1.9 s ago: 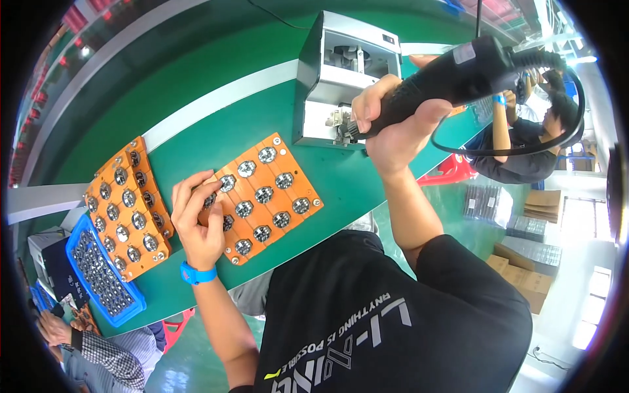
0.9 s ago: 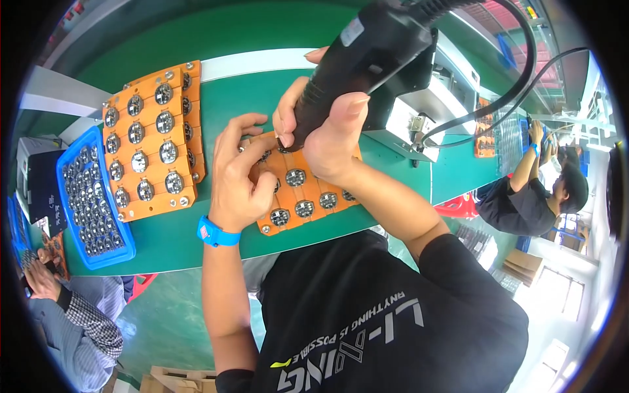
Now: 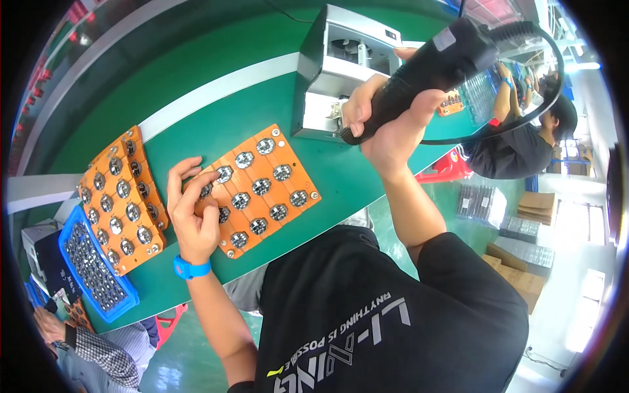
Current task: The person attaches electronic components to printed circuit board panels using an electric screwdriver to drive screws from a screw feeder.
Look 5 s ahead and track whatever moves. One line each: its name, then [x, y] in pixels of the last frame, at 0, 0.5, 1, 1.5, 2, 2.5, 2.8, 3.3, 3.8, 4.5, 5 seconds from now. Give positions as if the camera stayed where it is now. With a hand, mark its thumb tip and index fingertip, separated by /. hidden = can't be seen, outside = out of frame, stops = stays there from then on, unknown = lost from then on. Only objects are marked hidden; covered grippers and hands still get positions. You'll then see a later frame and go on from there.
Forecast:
black electric screwdriver: [423, 81] [216, 97] [216, 103] [221, 105] [196, 102] [294, 60] [452, 90] [443, 86] [212, 108] [164, 113] [226, 68]
left hand: [206, 204]/[215, 178] [208, 204]/[216, 176] [210, 203]/[214, 176] [201, 200]/[203, 178] [211, 196]/[207, 186] [208, 196]/[205, 184] [207, 194]/[205, 186] [205, 197]/[201, 193] stops
right hand: [456, 105]/[395, 47] [213, 144]/[200, 74] [211, 156]/[194, 88] [220, 161]/[197, 91] [192, 157]/[183, 122] [319, 88]/[275, 22] [497, 122]/[438, 41] [461, 112]/[411, 56] [226, 159]/[186, 81] [161, 170]/[154, 118] [228, 104]/[221, 42]

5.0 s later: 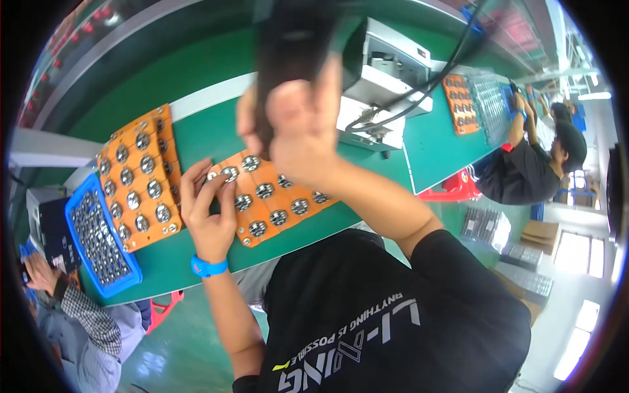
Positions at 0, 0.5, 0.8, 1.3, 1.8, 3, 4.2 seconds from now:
black electric screwdriver: [290, 59] [467, 103] [417, 98] [228, 100] [218, 116] [545, 123] [585, 111]
orange panel with twelve round circuit boards: [272, 190] [272, 190] [272, 190] [272, 190] [272, 190] [197, 83] [119, 83]
left hand: [229, 183]/[225, 175] [225, 184]/[223, 176] [224, 186]/[221, 174] [225, 186]/[222, 172] [218, 225]/[183, 178] [257, 68]/[224, 23] [435, 144]/[428, 137]
right hand: [298, 89]/[281, 36] [483, 126]/[449, 66] [449, 136]/[371, 44] [229, 145]/[209, 79] [199, 177]/[192, 126] [570, 165]/[572, 95] [587, 136]/[581, 96]

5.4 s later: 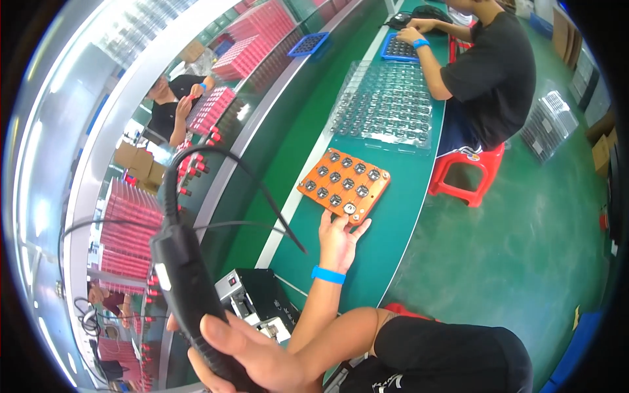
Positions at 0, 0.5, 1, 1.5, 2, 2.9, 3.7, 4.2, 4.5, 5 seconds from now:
black electric screwdriver: [199, 305] [335, 272] [261, 357] [190, 319] [231, 313] [226, 336] [246, 353] [241, 360] [240, 360] [223, 354]
orange panel with twelve round circuit boards: [344, 185] [305, 257] [249, 354] [271, 384] [278, 375] [282, 370] [270, 369] [260, 369] stops
left hand: [345, 217]/[340, 205] [316, 301]/[304, 272] outside/[251, 372] outside outside/[289, 390] outside/[308, 392] [286, 388]/[249, 355] [286, 376]/[279, 374] [288, 372]/[282, 369] [286, 372]/[281, 368]
right hand: [205, 310]/[180, 334] [406, 235]/[264, 202] [303, 376]/[182, 295] [178, 329]/[154, 285] [229, 325]/[211, 286] [229, 359]/[221, 313] [257, 368]/[234, 336] [251, 376]/[230, 343] [243, 375]/[232, 342] [225, 375]/[224, 343]

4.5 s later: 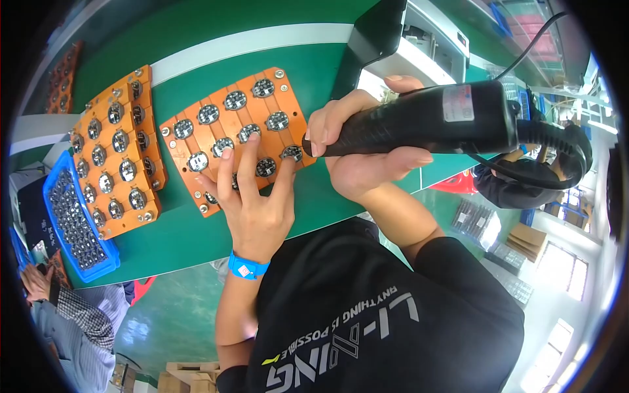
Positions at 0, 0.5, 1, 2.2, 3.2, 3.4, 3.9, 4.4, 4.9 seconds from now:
black electric screwdriver: [415, 122] [388, 73] [515, 132] [407, 125] [511, 127] [508, 118] [400, 137] [374, 135] [376, 136]
left hand: [286, 175]/[288, 165] [286, 173]/[290, 163] [284, 175]/[285, 167] [282, 178]/[277, 169] [265, 184]/[255, 173] [268, 186]/[251, 173] [279, 186]/[262, 174] [269, 181]/[262, 172] [269, 180]/[265, 172]
right hand: [448, 170]/[387, 69] [379, 124]/[335, 45] [543, 188]/[523, 77] [402, 187]/[345, 81] [538, 177]/[509, 73] [535, 158]/[496, 63] [417, 201]/[344, 72] [373, 213]/[310, 87] [384, 211]/[315, 81]

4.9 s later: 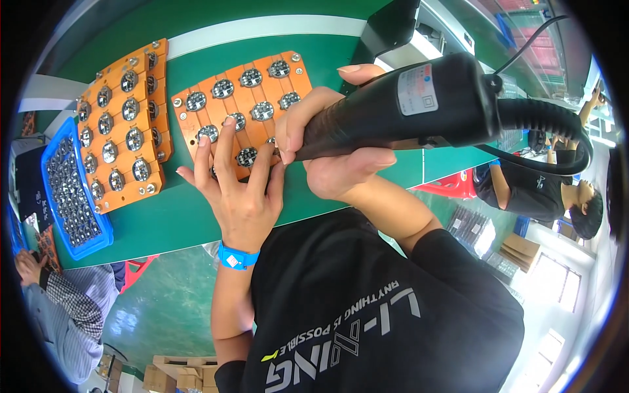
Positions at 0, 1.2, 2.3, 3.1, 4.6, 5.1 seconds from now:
black electric screwdriver: [395, 110] [518, 127] [402, 100] [363, 54] [341, 102] [311, 89]
left hand: [276, 162]/[273, 153] [276, 165]/[273, 150] [278, 165]/[278, 152] [255, 174]/[252, 163] [255, 174]/[245, 161] [246, 170]/[238, 157]
right hand: [403, 178]/[337, 61] [544, 183]/[505, 54] [413, 154]/[359, 39] [338, 125]/[313, 36] [353, 172]/[285, 61] [292, 173]/[253, 74]

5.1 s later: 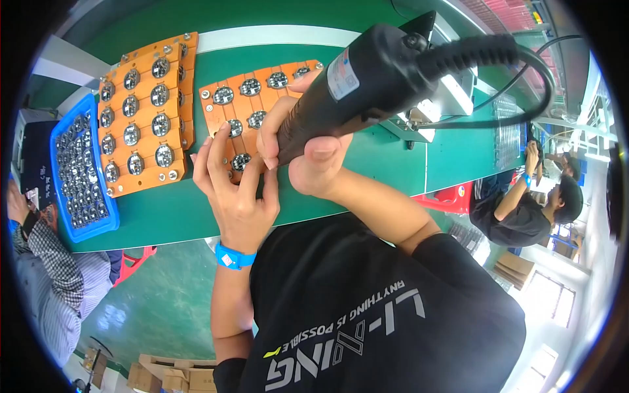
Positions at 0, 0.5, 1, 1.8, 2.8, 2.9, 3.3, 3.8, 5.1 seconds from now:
black electric screwdriver: [349, 93] [514, 131] [494, 117] [357, 85] [509, 128] [509, 124] [439, 119] [342, 101] [452, 151]
left hand: [266, 166]/[260, 152] [266, 167]/[270, 156] [267, 169]/[270, 155] [267, 171]/[270, 154] [247, 175]/[243, 167] [246, 175]/[243, 167] [247, 177]/[243, 166] [250, 177]/[245, 164] [253, 170]/[245, 161]
right hand: [334, 159]/[293, 75] [538, 180]/[507, 74] [520, 151]/[489, 81] [350, 137]/[311, 54] [530, 159]/[512, 92] [527, 152]/[507, 88] [461, 171]/[404, 58] [321, 153]/[291, 59] [477, 187]/[429, 102]

